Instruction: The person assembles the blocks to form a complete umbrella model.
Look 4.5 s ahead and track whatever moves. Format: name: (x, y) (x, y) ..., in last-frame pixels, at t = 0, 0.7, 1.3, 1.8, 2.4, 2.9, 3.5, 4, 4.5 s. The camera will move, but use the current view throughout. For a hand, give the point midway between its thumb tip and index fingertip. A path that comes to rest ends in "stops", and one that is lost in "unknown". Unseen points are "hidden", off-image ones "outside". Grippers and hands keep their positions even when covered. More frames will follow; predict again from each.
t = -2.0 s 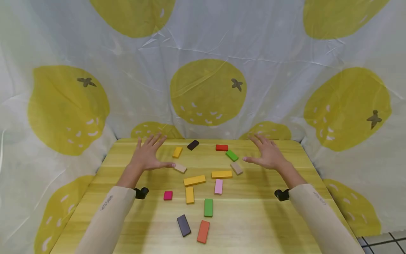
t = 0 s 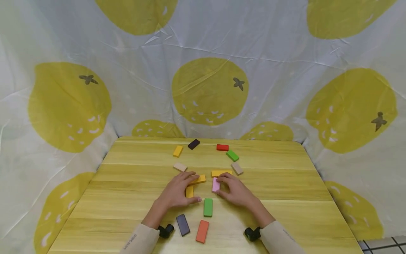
pink block: (216, 185) (210, 180) stops
green block: (208, 207) (208, 207) (208, 207) (208, 207) (208, 201) (208, 196) stops
left hand: (196, 188) (198, 192) (202, 198) (206, 204) (204, 199) (204, 192) (204, 189) stops
right hand: (212, 187) (206, 182) stops

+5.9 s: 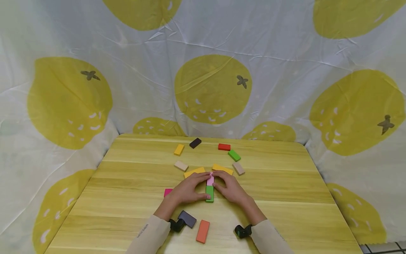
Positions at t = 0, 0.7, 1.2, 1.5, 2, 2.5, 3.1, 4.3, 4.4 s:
orange block: (203, 231) (203, 231) (203, 231) (203, 231) (203, 228) (207, 220) (211, 214) stops
right hand: (208, 180) (211, 192) (204, 214) (200, 228) (199, 232) (203, 224) (206, 216) (206, 210) (207, 209)

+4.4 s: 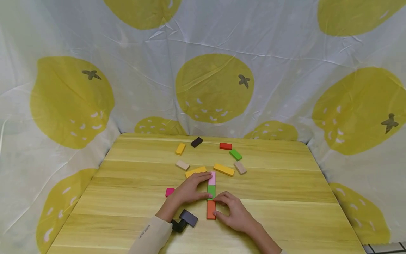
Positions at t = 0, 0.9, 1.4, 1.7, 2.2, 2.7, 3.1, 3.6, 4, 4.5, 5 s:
left hand: (208, 186) (208, 193) stops
right hand: (208, 208) (208, 207) (210, 201) (215, 182) (215, 170) (216, 168) (214, 167) (214, 169) (214, 170) (213, 170) (210, 185)

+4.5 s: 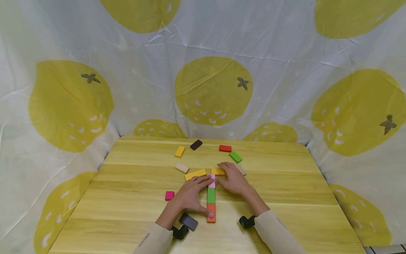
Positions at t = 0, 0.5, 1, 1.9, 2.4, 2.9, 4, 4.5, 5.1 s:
long yellow block: (195, 174) (195, 174) (195, 174) (195, 174) (195, 174) (197, 174) (201, 170) stops
left hand: (209, 196) (209, 196) (209, 196) (209, 196) (207, 188) (196, 175) (199, 170) (200, 171) (204, 174)
right hand: (212, 172) (210, 187) (209, 188) unknown

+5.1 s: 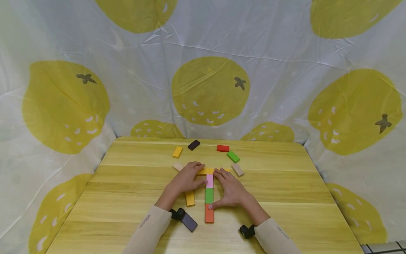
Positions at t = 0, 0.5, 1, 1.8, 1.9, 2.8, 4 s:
left hand: (202, 174) (204, 190) (207, 193) stops
right hand: (207, 189) (207, 189) (207, 187) (208, 186) (208, 186) (232, 170) (229, 173)

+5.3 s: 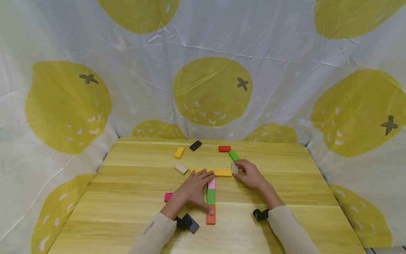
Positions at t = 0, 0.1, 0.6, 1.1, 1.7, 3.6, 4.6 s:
right hand: (230, 170) (230, 170) (230, 170) (231, 170) (231, 170) (228, 156) (224, 162)

